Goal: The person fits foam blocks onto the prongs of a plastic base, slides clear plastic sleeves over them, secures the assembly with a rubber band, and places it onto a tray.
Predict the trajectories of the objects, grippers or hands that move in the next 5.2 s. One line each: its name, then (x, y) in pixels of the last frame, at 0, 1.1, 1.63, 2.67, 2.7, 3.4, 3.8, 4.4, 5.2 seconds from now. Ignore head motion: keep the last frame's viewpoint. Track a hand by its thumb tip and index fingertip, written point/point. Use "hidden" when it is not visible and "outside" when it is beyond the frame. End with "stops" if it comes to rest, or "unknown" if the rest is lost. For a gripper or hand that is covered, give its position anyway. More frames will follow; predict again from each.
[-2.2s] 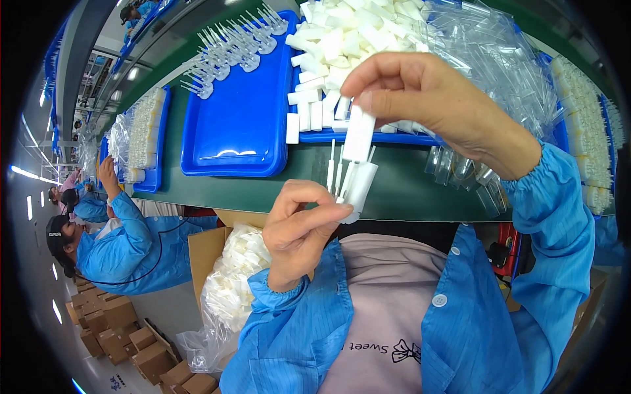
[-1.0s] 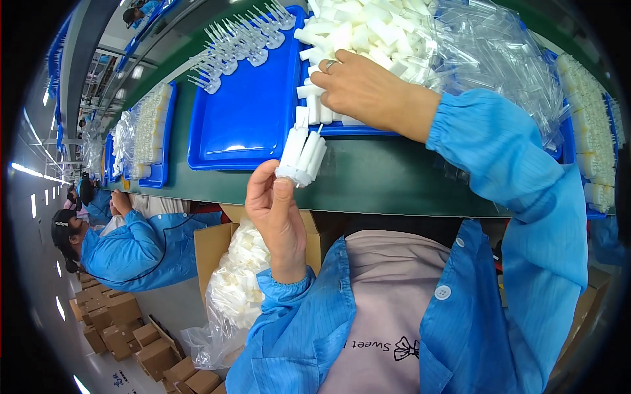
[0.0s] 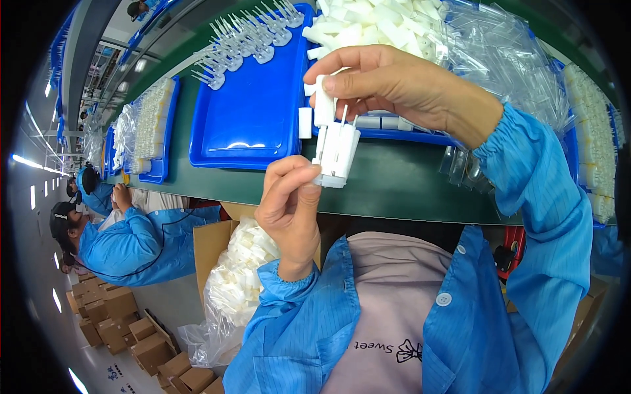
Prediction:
pronged plastic base with foam blocks: (335, 158) (324, 166) (342, 171) (386, 214) (390, 221) (446, 260) (454, 212) (441, 190) (473, 210)
white foam block: (324, 100) (319, 158) (343, 161) hidden hidden hidden hidden hidden hidden
white foam block: hidden hidden (334, 98) (382, 202) (386, 210) hidden hidden hidden hidden
clear plastic sleeve: hidden hidden hidden hidden hidden hidden (552, 189) (563, 193) (531, 228)
left hand: (319, 181)/(316, 169) (311, 187)/(305, 173) (331, 192)/(330, 181) (377, 237)/(345, 232) (380, 250)/(346, 233) (434, 307)/(465, 223) (458, 229)/(455, 183) (442, 187)/(437, 157) (471, 238)/(476, 191)
right hand: (321, 80)/(312, 77) (314, 88)/(312, 79) (323, 85)/(323, 80) (390, 193)/(395, 190) (397, 202)/(400, 197) (456, 282)/(463, 275) (550, 196)/(556, 187) (561, 200)/(574, 183) (534, 256)/(557, 217)

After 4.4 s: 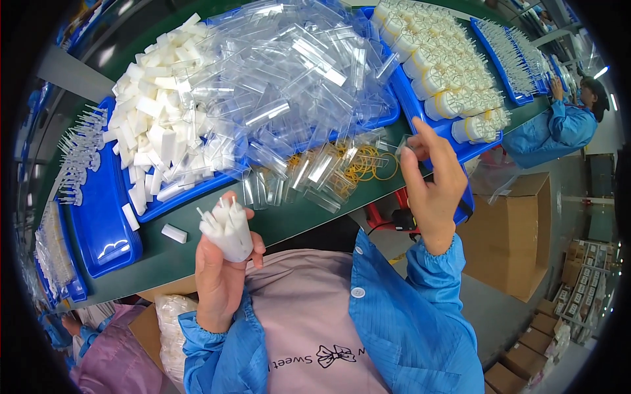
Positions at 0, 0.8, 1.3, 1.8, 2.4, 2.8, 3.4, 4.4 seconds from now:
pronged plastic base with foam blocks: (228, 232) (260, 239) (260, 248) (249, 235) (248, 240) (252, 238) (256, 237) (262, 228)
clear plastic sleeve: (404, 147) (309, 242) (305, 234) (297, 228) (296, 236) (301, 237) (300, 224) (307, 228)
left hand: (201, 244)/(228, 195) (270, 266)/(257, 218) (274, 276)/(258, 225) (266, 254)/(249, 227) (265, 255)/(251, 235) (271, 253)/(260, 236) (272, 249)/(250, 216) (251, 260)/(226, 216)
right hand: (407, 155)/(414, 129) (325, 274)/(347, 212) (323, 261)/(339, 199) (307, 243)/(312, 204) (297, 250)/(303, 217) (305, 251)/(312, 219) (311, 231)/(315, 201) (323, 233)/(329, 210)

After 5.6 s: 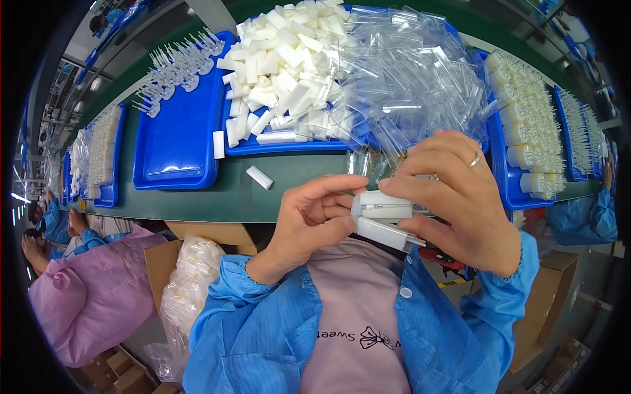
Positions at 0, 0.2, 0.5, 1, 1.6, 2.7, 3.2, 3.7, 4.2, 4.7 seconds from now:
pronged plastic base with foam blocks: (382, 214) (383, 205) (383, 201) (331, 191) (329, 195) (324, 193) (312, 190) (312, 191) (287, 174) (261, 191)
clear plastic sleeve: (386, 234) (390, 224) (394, 215) (327, 200) (324, 205) (318, 202) (305, 200) (304, 201) (271, 169) (249, 186)
left hand: (353, 225)/(361, 178) (356, 224)/(363, 176) (374, 220)/(375, 178) (307, 198)/(316, 169) (303, 200)/(315, 173) (299, 198)/(308, 168) (286, 193)/(292, 156) (286, 195)/(293, 160) (253, 191)/(283, 150) (238, 204)/(255, 164)
right hand: (415, 218)/(398, 186) (411, 211)/(398, 183) (407, 208)/(400, 184) (552, 210)/(564, 200) (527, 184)/(551, 184) (529, 182)/(546, 178) (543, 212)/(547, 191) (543, 206)/(546, 186) (521, 200)/(529, 185) (374, 199)/(356, 180)

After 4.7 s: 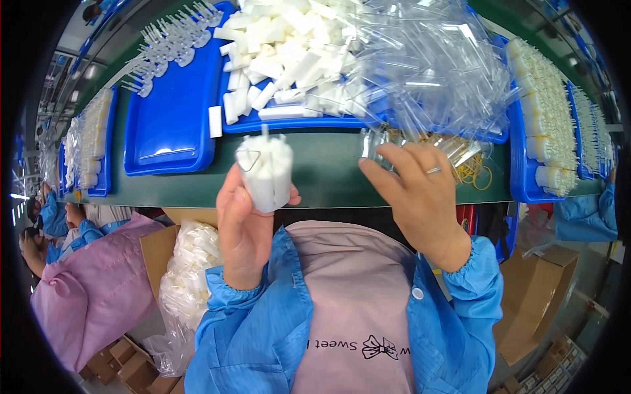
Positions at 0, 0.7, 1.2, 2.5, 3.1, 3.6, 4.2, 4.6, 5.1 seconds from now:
pronged plastic base with foam blocks: (265, 173) (291, 168) (317, 186) (324, 204) (323, 212) (321, 209) (329, 201) (331, 204) (334, 213)
clear plastic sleeve: (251, 167) (301, 182) hidden hidden hidden hidden hidden hidden hidden
clear plastic sleeve: (368, 145) (381, 162) (393, 177) (385, 213) (373, 212) (367, 207) (375, 187) (364, 190) (363, 200)
left hand: (238, 189)/(258, 142) (268, 184)/(267, 138) (319, 214)/(303, 175) (336, 223)/(327, 200) (337, 231)/(329, 210) (328, 222)/(322, 200) (330, 206)/(329, 183) (330, 197)/(334, 182) (327, 191)/(338, 187)
right hand: (392, 185)/(374, 162) (357, 160)/(353, 147) (420, 178)/(421, 149) (406, 217)/(418, 202) (400, 211)/(409, 198) (390, 205)/(394, 189) (390, 193)/(400, 167) (387, 200)/(399, 172) (387, 206)/(392, 191)

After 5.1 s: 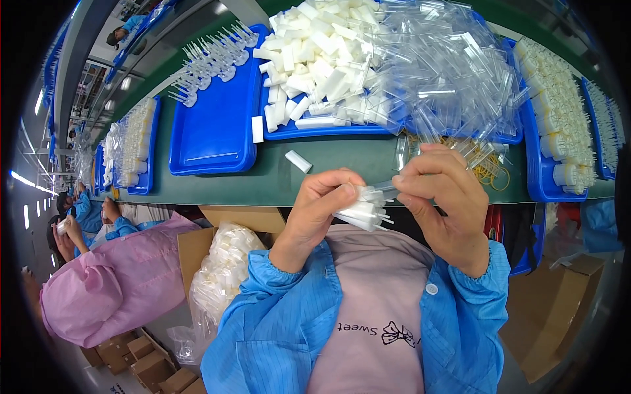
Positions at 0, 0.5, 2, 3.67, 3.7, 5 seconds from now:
pronged plastic base with foam blocks: (358, 208) (353, 202) (383, 188) (357, 182) (350, 179) (353, 184)
clear plastic sleeve: (381, 192) (385, 186) (408, 173) hidden hidden hidden
left hand: (352, 188)/(362, 185) (355, 199)/(358, 181) (355, 185)/(382, 171) (343, 177)/(369, 163) (332, 172)/(358, 158) (354, 211)/(344, 167)
right hand: (400, 197)/(403, 182) (405, 191)/(410, 173) (427, 163)/(422, 143) (402, 185)/(402, 146) (409, 175)/(406, 150) (427, 168)/(433, 136)

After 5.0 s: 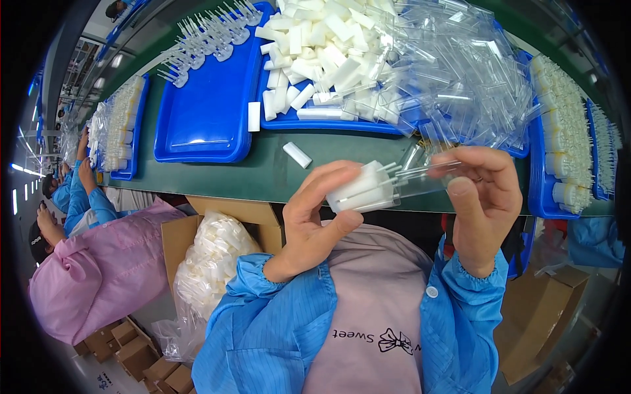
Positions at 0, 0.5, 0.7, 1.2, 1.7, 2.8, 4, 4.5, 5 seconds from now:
pronged plastic base with foam blocks: (362, 188) (359, 190) (357, 196) (358, 196) (373, 186) (365, 184) (375, 198) (377, 203) (364, 202)
clear plastic sleeve: (426, 178) (406, 188) (412, 190) (411, 192) (418, 194) (372, 196) hidden hidden hidden
clear plastic sleeve: hidden hidden hidden hidden hidden hidden (427, 164) (421, 176) (408, 201)
left hand: (361, 217)/(353, 169) (363, 215)/(358, 175) (363, 218)/(364, 184) (364, 217)/(364, 183) (350, 210)/(338, 160) (345, 213)/(338, 146) (356, 233)/(359, 180) (352, 236)/(367, 178) (363, 224)/(358, 184)
right hand: (447, 182)/(457, 148) (424, 197)/(432, 167) (425, 201)/(436, 169) (426, 200)/(431, 173) (439, 194)/(447, 179) (429, 188)/(430, 153) (440, 175)/(447, 128) (436, 188)/(438, 146) (421, 212)/(428, 181)

